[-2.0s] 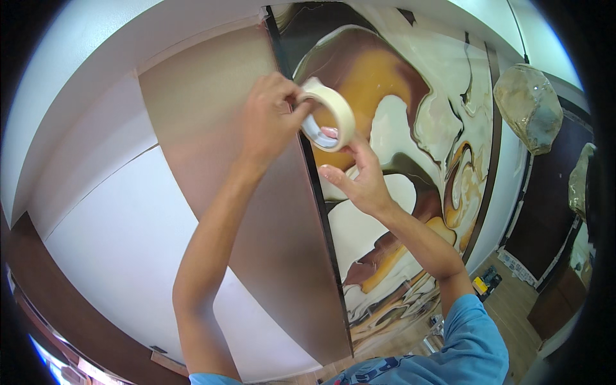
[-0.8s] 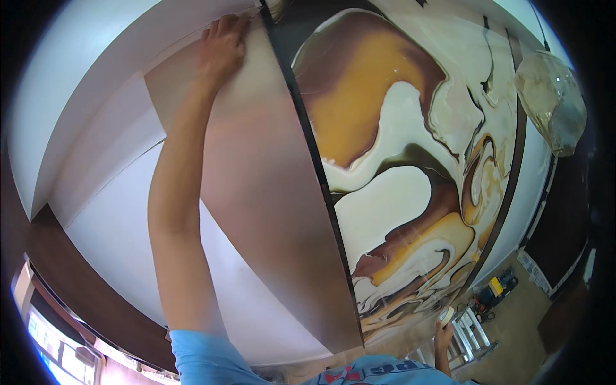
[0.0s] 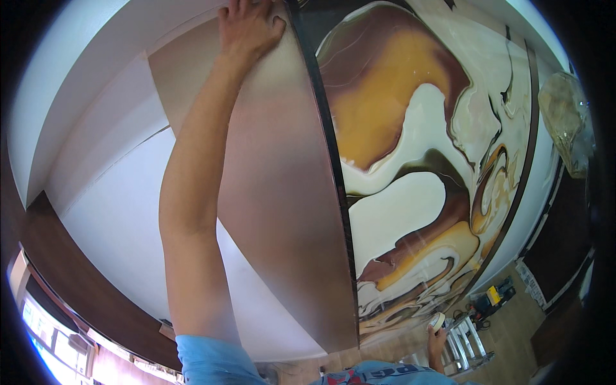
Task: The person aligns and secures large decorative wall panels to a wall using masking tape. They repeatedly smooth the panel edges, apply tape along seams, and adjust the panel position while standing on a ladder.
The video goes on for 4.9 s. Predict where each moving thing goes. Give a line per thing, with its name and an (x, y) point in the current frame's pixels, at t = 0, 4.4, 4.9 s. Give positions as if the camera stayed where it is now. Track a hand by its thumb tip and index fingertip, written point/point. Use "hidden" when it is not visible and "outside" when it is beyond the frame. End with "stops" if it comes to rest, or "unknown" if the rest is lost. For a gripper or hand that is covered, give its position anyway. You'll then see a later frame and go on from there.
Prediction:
roll of cream masking tape: (437, 321) (423, 334) (419, 331)
right hand: (431, 327)/(431, 329) (415, 335)/(416, 340) (412, 334)/(412, 338)

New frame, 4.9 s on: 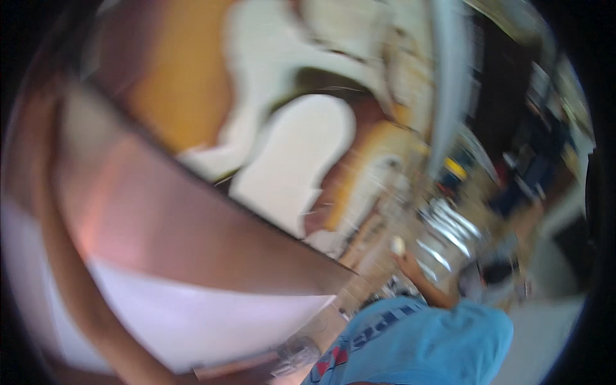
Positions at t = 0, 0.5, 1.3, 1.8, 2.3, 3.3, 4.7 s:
right hand: (393, 254)/(396, 256) (393, 252)/(395, 252) (402, 252)/(406, 253) stops

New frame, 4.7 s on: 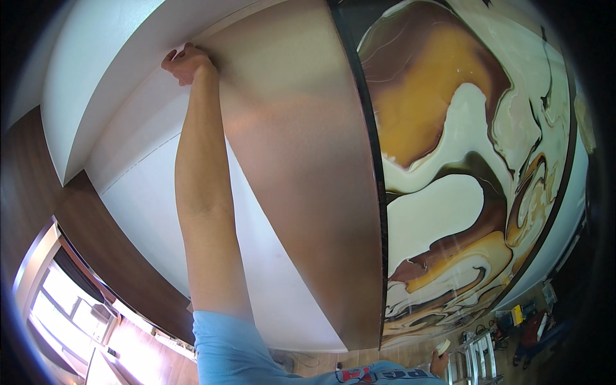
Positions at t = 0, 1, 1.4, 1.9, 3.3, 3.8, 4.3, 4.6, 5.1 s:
roll of cream masking tape: (443, 347) (442, 352) (444, 348) (445, 352) (447, 357) (441, 355) (440, 380) outside outside
left hand: (189, 48)/(175, 56) (208, 48)/(191, 46) (231, 40)/(199, 37) (233, 39)/(196, 36) (308, 21)/(260, 5) (308, 14)/outside outside (314, 7)/outside (348, 51)/(356, 22)
right hand: (436, 349)/(438, 352) (435, 354)/(436, 354) (436, 351)/(438, 352) (440, 354)/(440, 355) (441, 358)/(442, 359) (433, 358)/(435, 361) (435, 379)/(435, 382) outside outside

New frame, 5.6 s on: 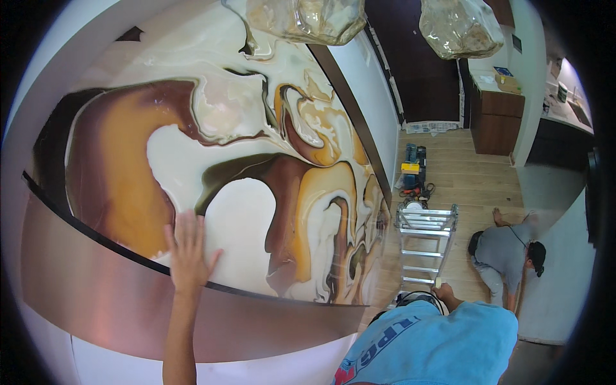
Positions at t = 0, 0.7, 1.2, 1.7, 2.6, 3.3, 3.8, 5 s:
roll of cream masking tape: (438, 283) (446, 296) (457, 288) (425, 210) (394, 201) stops
left hand: (218, 250)/(197, 216) (202, 183)/(195, 149) (306, 264)/(301, 245) (379, 325)/(367, 326) (381, 342)/(371, 332) (388, 337)/(373, 333) (389, 336)/(375, 334) (386, 325)/(377, 323)
right hand: (433, 289)/(442, 289) (439, 300)/(447, 302) (448, 292)/(455, 291) (416, 218)/(422, 216) (394, 211)/(394, 206) stops

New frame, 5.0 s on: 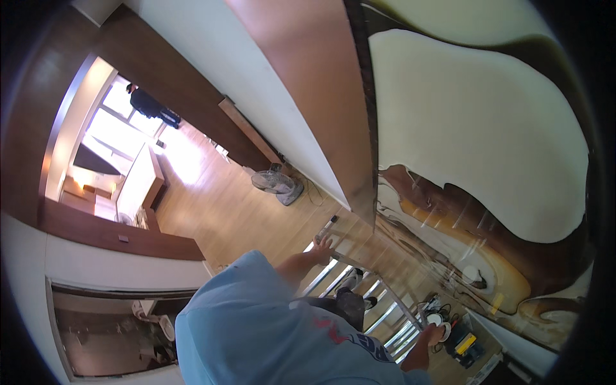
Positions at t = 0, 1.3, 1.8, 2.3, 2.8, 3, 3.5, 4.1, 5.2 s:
left hand: (326, 261)/(334, 251) (327, 259)/(329, 249) (328, 262)/(331, 250) (325, 263)/(331, 250) (316, 255)/(331, 238) (312, 258)/(330, 239) (307, 258)/(326, 238) (309, 259)/(325, 239) (356, 270)/(358, 259)

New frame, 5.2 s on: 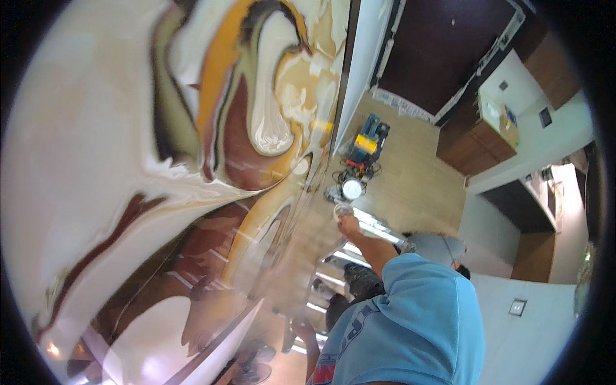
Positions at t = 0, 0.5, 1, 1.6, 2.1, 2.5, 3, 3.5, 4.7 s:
roll of cream masking tape: (344, 213) (347, 250) (308, 275) (241, 328) hidden hidden hidden hidden hidden
left hand: (303, 316)/(292, 315) (309, 290)/(310, 287) (292, 281)/(300, 273) (217, 338)/(214, 322) unknown
right hand: (340, 224)/(341, 224) (341, 264)/(349, 260) (313, 295)/(318, 281) (268, 353)/(260, 336) outside unknown

